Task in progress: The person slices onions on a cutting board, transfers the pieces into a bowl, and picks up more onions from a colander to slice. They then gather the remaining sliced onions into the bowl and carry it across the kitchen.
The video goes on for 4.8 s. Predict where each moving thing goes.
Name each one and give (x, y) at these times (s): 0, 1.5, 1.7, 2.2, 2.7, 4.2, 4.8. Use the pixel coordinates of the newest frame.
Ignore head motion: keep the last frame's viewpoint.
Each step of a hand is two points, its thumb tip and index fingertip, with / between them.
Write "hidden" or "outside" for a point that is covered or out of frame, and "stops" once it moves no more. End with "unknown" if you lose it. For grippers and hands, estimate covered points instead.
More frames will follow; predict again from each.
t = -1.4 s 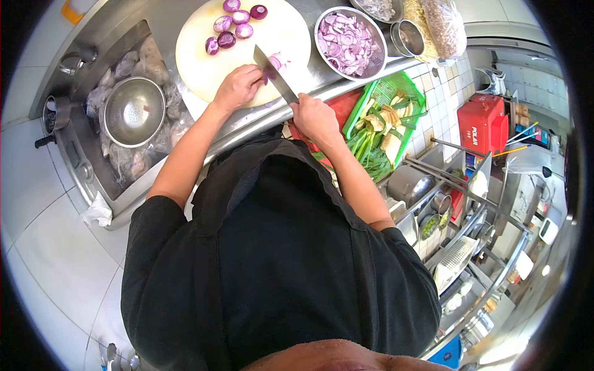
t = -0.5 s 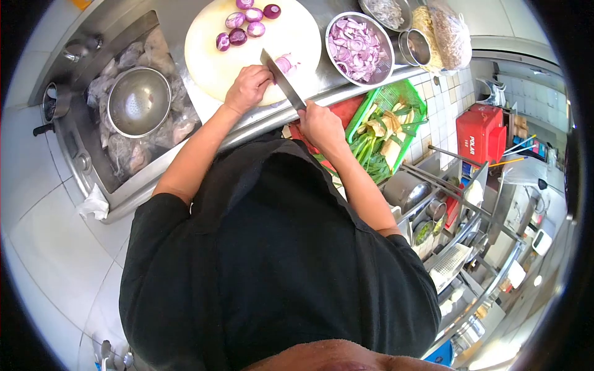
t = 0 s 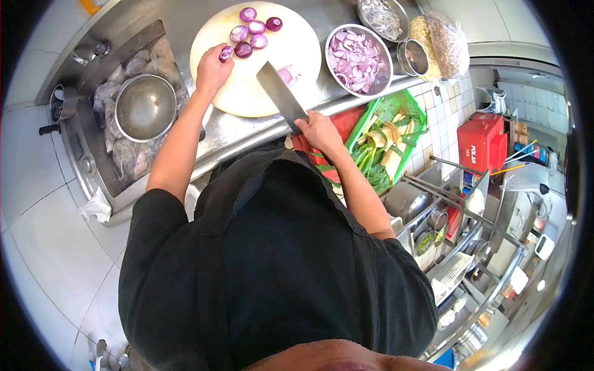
steel cleaver: (282, 95) (289, 91) (287, 94) (283, 93) (281, 93) (279, 94) (275, 112)
peeled red onion: (226, 54) (268, 91) (269, 93) (269, 95) (268, 93) (267, 95) hidden
left hand: (232, 59)/(225, 45) (268, 96)/(269, 85) (265, 98)/(269, 90) (266, 99)/(267, 90) (268, 97)/(266, 89) (263, 95)/(265, 91) (285, 75)/(282, 68)
right hand: (298, 120)/(307, 122) (304, 119)/(313, 120) (303, 122)/(311, 124) (300, 122)/(309, 123) (298, 119)/(307, 119) (297, 122)/(306, 123) (286, 130)/(294, 130)

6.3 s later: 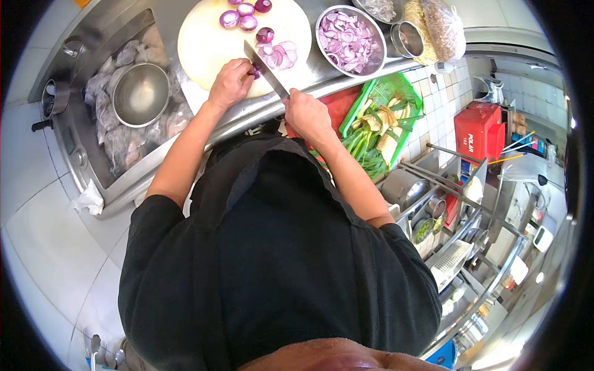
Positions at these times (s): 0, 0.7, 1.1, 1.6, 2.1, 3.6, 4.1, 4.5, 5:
steel cleaver: (267, 72) (267, 69) (271, 68) (265, 73) (262, 74) (276, 72) (263, 70) (253, 74) (260, 71)
dark peeled red onion: (265, 35) (265, 35) (265, 35) (265, 35) (265, 35) (261, 32) (242, 70) (239, 71) (243, 75)
left hand: (252, 78)/(251, 71) (254, 77)/(253, 69) (251, 73)/(252, 64) (251, 79)/(254, 72) (250, 78)/(253, 73) (269, 41)/(263, 27) (244, 77)/(240, 65) (243, 78)/(241, 67) (242, 82)/(242, 73)
right hand: (287, 101)/(293, 102) (287, 92)/(295, 92) (287, 96)/(295, 95) (284, 101)/(292, 102) (281, 103)/(290, 104) (290, 95)/(298, 93) (285, 99)/(294, 98) (272, 100)/(282, 100) (279, 98)/(288, 98)

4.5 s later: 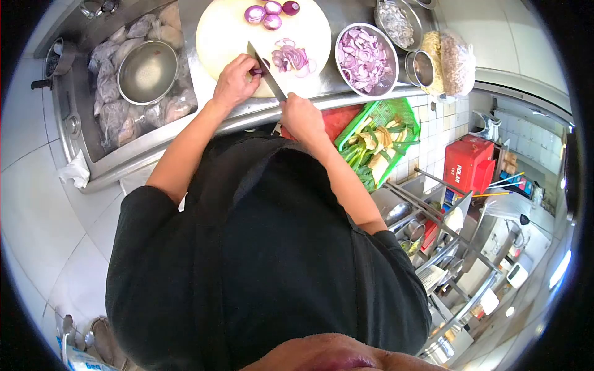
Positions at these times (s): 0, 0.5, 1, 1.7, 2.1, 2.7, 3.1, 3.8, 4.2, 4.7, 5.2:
steel cleaver: (268, 75) (276, 73) (272, 73) (271, 75) (284, 75) (276, 75) (277, 73) (280, 72) (269, 86) (283, 72) (273, 73)
dark peeled red onion: (255, 69) (258, 74) (258, 74) (258, 76) (260, 71) (266, 75) (266, 75) hidden hidden (259, 72) (260, 74)
left hand: (258, 77)/(258, 66) (255, 81)/(257, 72) (255, 80)/(255, 74) (254, 79)/(254, 71) (260, 76)/(257, 66) (264, 79)/(265, 73) (264, 76)/(264, 71) (271, 66)/(271, 58) (273, 39)/(274, 36) (256, 73)/(257, 64) (256, 79)/(260, 72)
right hand: (282, 104)/(291, 106) (289, 104)/(298, 106) (286, 108)/(293, 110) (286, 108)/(295, 109) (294, 103)/(304, 104) (289, 109)/(298, 110) (290, 108)/(298, 111) (290, 102)/(298, 103) (283, 109)/(292, 109) (296, 102)/(303, 101) (292, 102)/(298, 104)

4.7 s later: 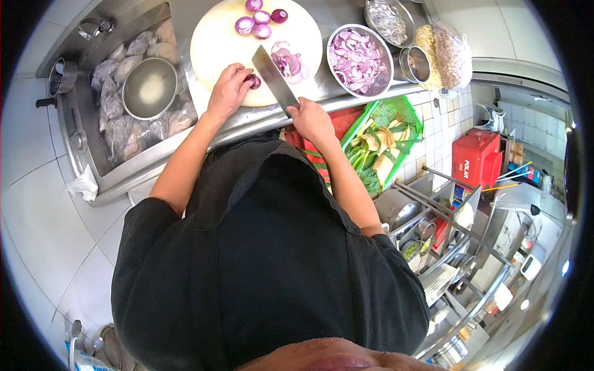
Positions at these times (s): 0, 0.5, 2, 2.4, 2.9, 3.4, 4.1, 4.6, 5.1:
steel cleaver: (276, 80) (265, 82) (274, 77) (269, 84) (266, 83) (264, 80) (275, 82) (262, 87) (264, 78)
peeled red onion: (245, 25) (245, 25) (245, 25) (245, 25) (245, 25) (245, 25) (242, 76) (244, 86) (248, 84)
left hand: (249, 83)/(250, 74) (250, 89)/(253, 82) (255, 84)/(251, 78) (252, 87)/(254, 82) (253, 86)/(253, 81) (253, 86)/(253, 82) (247, 86)/(239, 69) (247, 90)/(243, 80) (249, 91)/(248, 77)
right hand: (290, 109)/(298, 107) (286, 109)/(293, 111) (287, 105)/(298, 104) (285, 114)/(293, 114) (284, 112)/(292, 112) (282, 108)/(292, 108) (288, 110)/(298, 110) (280, 119)/(291, 118) (277, 101)/(287, 101)

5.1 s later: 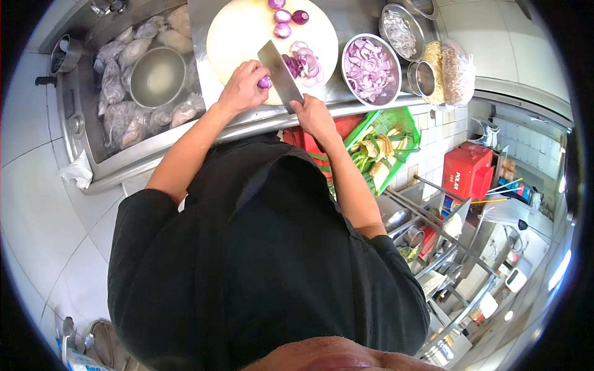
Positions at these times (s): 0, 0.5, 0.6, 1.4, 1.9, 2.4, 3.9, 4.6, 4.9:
steel cleaver: (281, 77) (278, 79) (278, 79) (277, 80) (276, 83) (280, 81) (282, 88) (270, 90) (267, 100)
peeled red onion: (265, 82) (266, 83) (266, 83) (265, 83) (264, 84) (268, 84) (268, 85) (271, 73) (273, 69)
left hand: (265, 88)/(265, 75) (262, 88)/(266, 81) (262, 87)/(265, 81) (261, 87)/(262, 80) (262, 89)/(261, 79) (262, 86)/(269, 79) (264, 85)/(265, 80) (268, 49)/(266, 43) (285, 64)/(280, 56)
right hand: (293, 102)/(301, 102) (291, 111)/(299, 112) (293, 110)/(301, 111) (292, 112)/(300, 113) (292, 111)/(301, 111) (291, 110)/(299, 113) (296, 122)/(306, 124) (282, 112)/(290, 112) (282, 121)/(287, 114)

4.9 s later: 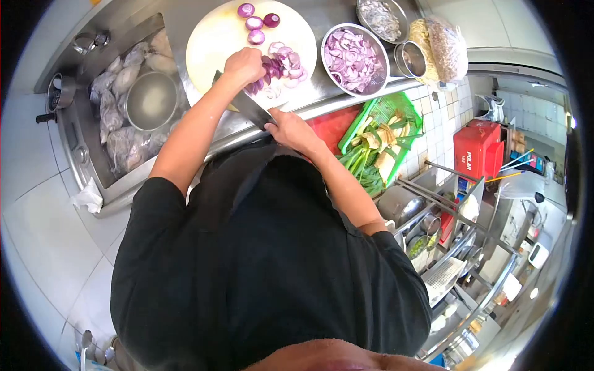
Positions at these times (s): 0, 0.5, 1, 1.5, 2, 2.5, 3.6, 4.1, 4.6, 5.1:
steel cleaver: (250, 108) (273, 84) (263, 95) (260, 91) (256, 91) (262, 84) (254, 90) (257, 92) (275, 88) (289, 91)
peeled red onion: (249, 77) (250, 68) (247, 95) (247, 95) (245, 95) (247, 95) (245, 92) (244, 92) hidden hidden
left hand: (263, 69)/(258, 63) (247, 74)/(247, 63) (246, 97)/(245, 93) (246, 100)/(245, 92) (246, 99)/(244, 92) (247, 96)/(244, 87) (241, 93)/(241, 89) (240, 92)/(241, 89) (262, 102)/(260, 81) (285, 93)/(287, 64)
right hand: (267, 126)/(271, 118) (292, 105)/(297, 102) (283, 124)/(289, 120) (279, 121)/(286, 121) (274, 121)/(281, 120) (280, 111)/(288, 111) (274, 119)/(281, 118) (273, 121)/(282, 122) (300, 110)/(305, 102) (307, 102)/(306, 98)

